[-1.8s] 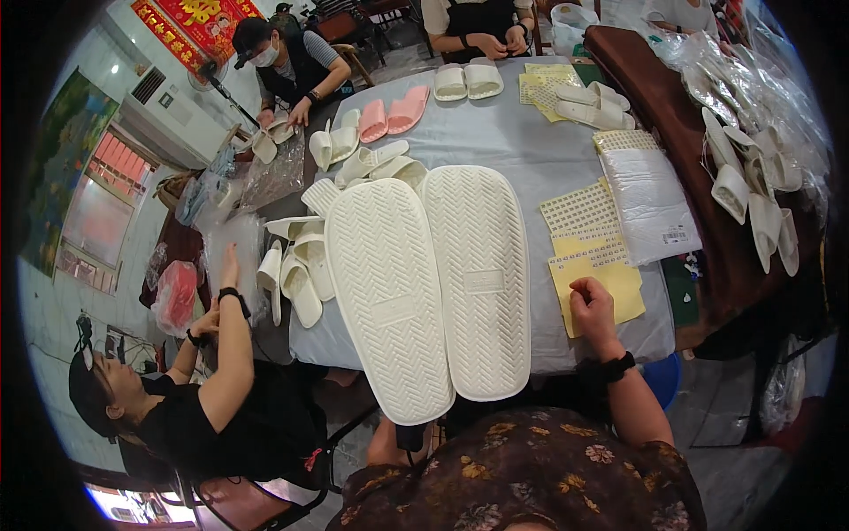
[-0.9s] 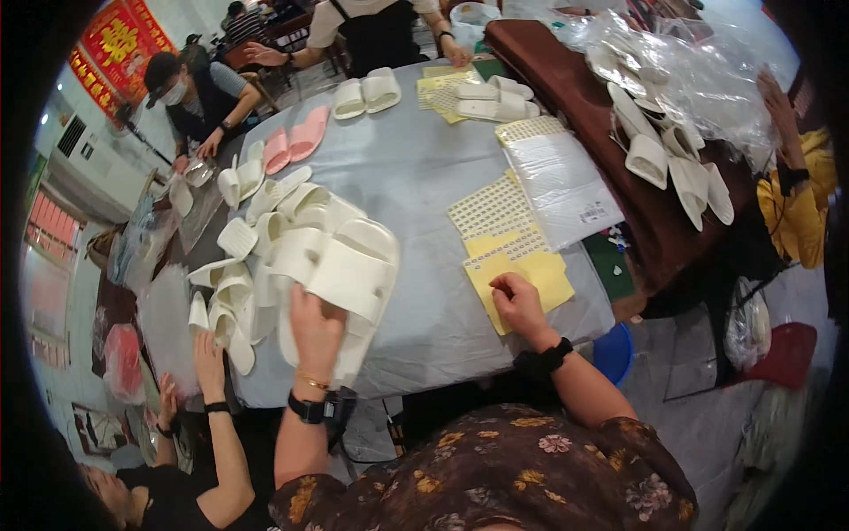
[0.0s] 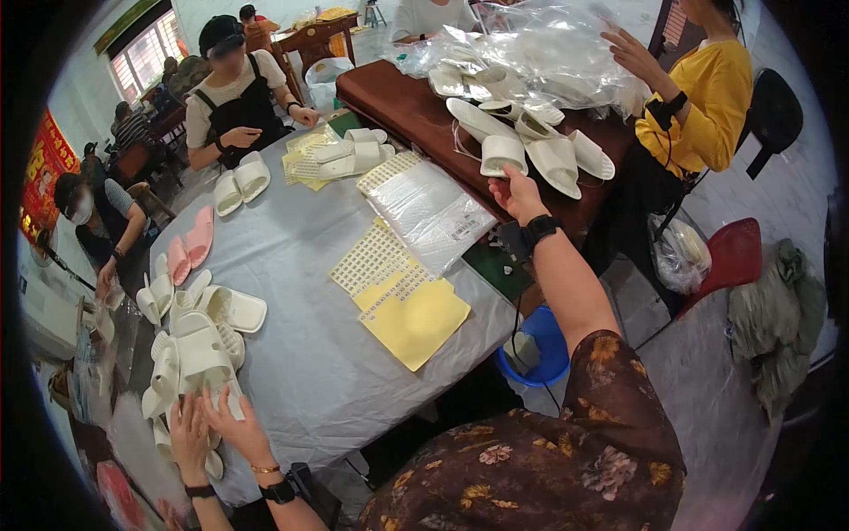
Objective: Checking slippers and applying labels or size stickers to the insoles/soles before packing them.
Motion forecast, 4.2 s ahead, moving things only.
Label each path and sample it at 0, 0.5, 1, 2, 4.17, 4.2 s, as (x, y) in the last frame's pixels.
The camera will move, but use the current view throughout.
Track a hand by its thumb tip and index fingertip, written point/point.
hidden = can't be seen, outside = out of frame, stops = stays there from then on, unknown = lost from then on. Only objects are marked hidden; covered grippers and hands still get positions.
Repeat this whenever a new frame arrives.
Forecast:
pair of white slippers: (199, 364) (207, 410) stops
white massage slipper: (492, 139) (389, 223) (333, 337) (362, 369) (319, 381) (323, 378)
white massage slipper: hidden (294, 211) (285, 400) (317, 384) (289, 415) (292, 413)
left hand: (237, 402)/(221, 391) (315, 393)/(278, 368) (296, 405)/(266, 402) (319, 404)/(291, 395) (267, 416)/(265, 407) (270, 413)/(269, 403)
right hand: (504, 166)/(497, 173) (455, 227)/(438, 232) (392, 311)/(389, 320) (370, 334)/(371, 301) (327, 355)/(326, 345) (331, 354)/(331, 345)

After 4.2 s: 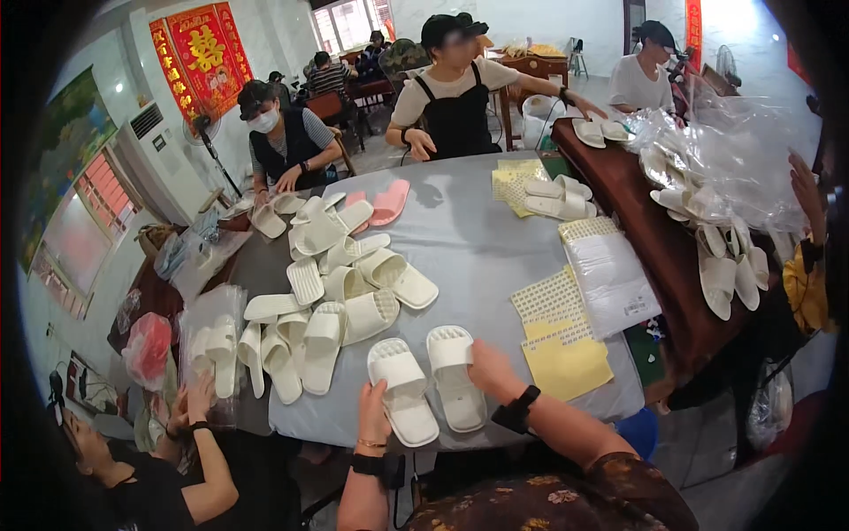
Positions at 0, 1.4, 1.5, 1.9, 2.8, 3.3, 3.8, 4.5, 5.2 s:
white massage slipper: (456, 377) (496, 371) stops
white massage slipper: (402, 390) (436, 367) (443, 367) stops
left hand: (384, 380)/(387, 372) (478, 384)/(457, 373) (484, 385)/(463, 374) (487, 386)/(469, 376) (499, 405)/(498, 387) stops
right hand: (471, 361)/(475, 353) (535, 385)/(532, 380) (529, 392)/(527, 381) (519, 391)/(515, 371) (556, 320)/(556, 315) stops

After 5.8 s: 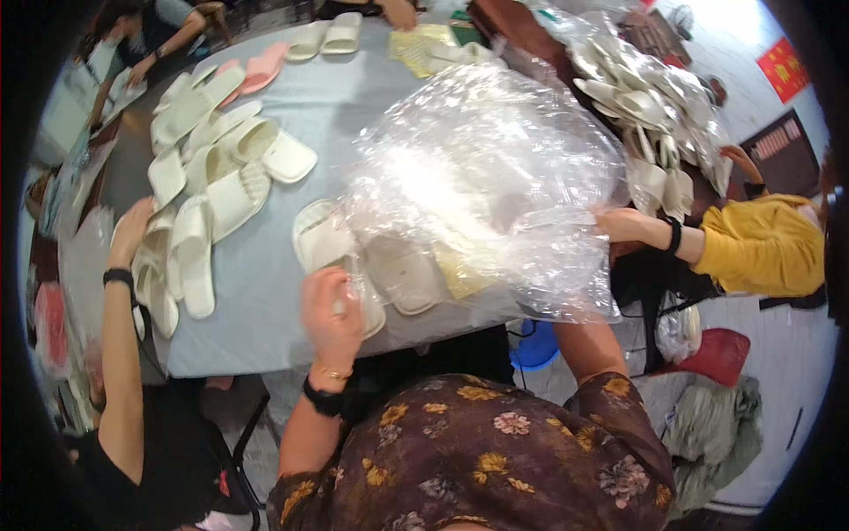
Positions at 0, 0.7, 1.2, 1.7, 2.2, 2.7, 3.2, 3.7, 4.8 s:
bunch of clear plastic bags: (484, 186) (504, 160) (426, 141) (317, 114) (164, 114) hidden (87, 295) (90, 292) (93, 280)
left hand: (351, 288)/(351, 271) (572, 209)/(526, 248) (523, 135)/(450, 125) (396, 88)/(307, 102) (91, 141)/(93, 127) (58, 327)/(51, 325) (104, 335)/(107, 338) (89, 346)/(86, 346) (332, 312)/(325, 288)
right hand: (528, 218)/(521, 210) (557, 193)/(531, 181) (483, 113)/(437, 119) (321, 123)/(340, 106) (372, 122)/(371, 117) (437, 172)/(439, 169) (468, 208)/(473, 206) (433, 239)/(434, 238) (409, 268)/(409, 258)

